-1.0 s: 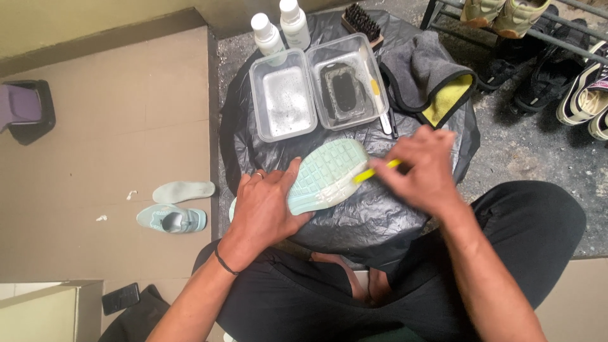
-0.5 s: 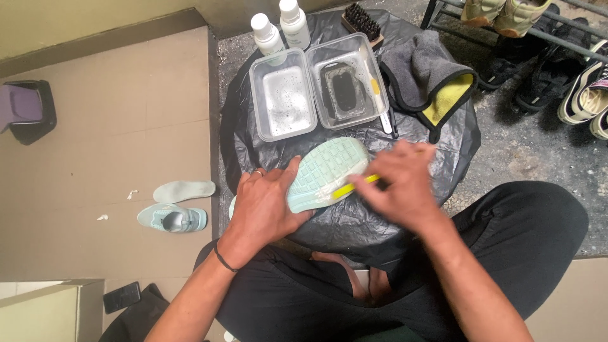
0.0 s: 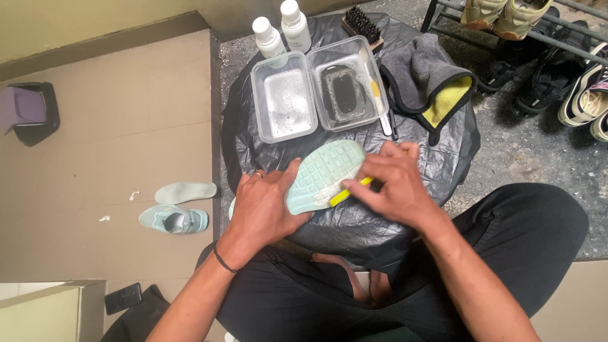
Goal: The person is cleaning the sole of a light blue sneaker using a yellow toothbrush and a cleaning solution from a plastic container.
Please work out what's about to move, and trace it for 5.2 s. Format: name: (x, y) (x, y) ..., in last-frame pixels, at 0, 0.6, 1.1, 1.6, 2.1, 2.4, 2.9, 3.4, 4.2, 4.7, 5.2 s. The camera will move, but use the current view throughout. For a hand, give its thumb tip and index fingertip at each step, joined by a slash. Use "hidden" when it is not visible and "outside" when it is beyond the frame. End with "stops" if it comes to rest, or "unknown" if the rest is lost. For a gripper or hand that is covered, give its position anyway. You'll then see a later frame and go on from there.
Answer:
yellow toothbrush: (355, 189) (383, 167) (356, 193) (363, 187) (389, 158) (383, 162) (364, 176) (352, 186) (348, 189) (378, 170) (382, 167)
right hand: (345, 184)/(362, 188) (378, 161)/(394, 169) (347, 189)/(365, 193) (354, 181)/(371, 188) (384, 150)/(401, 161) (379, 154)/(395, 165) (357, 170)/(371, 177) (344, 182)/(361, 184) (336, 188)/(357, 188) (371, 165)/(389, 168) (376, 163)/(394, 167)

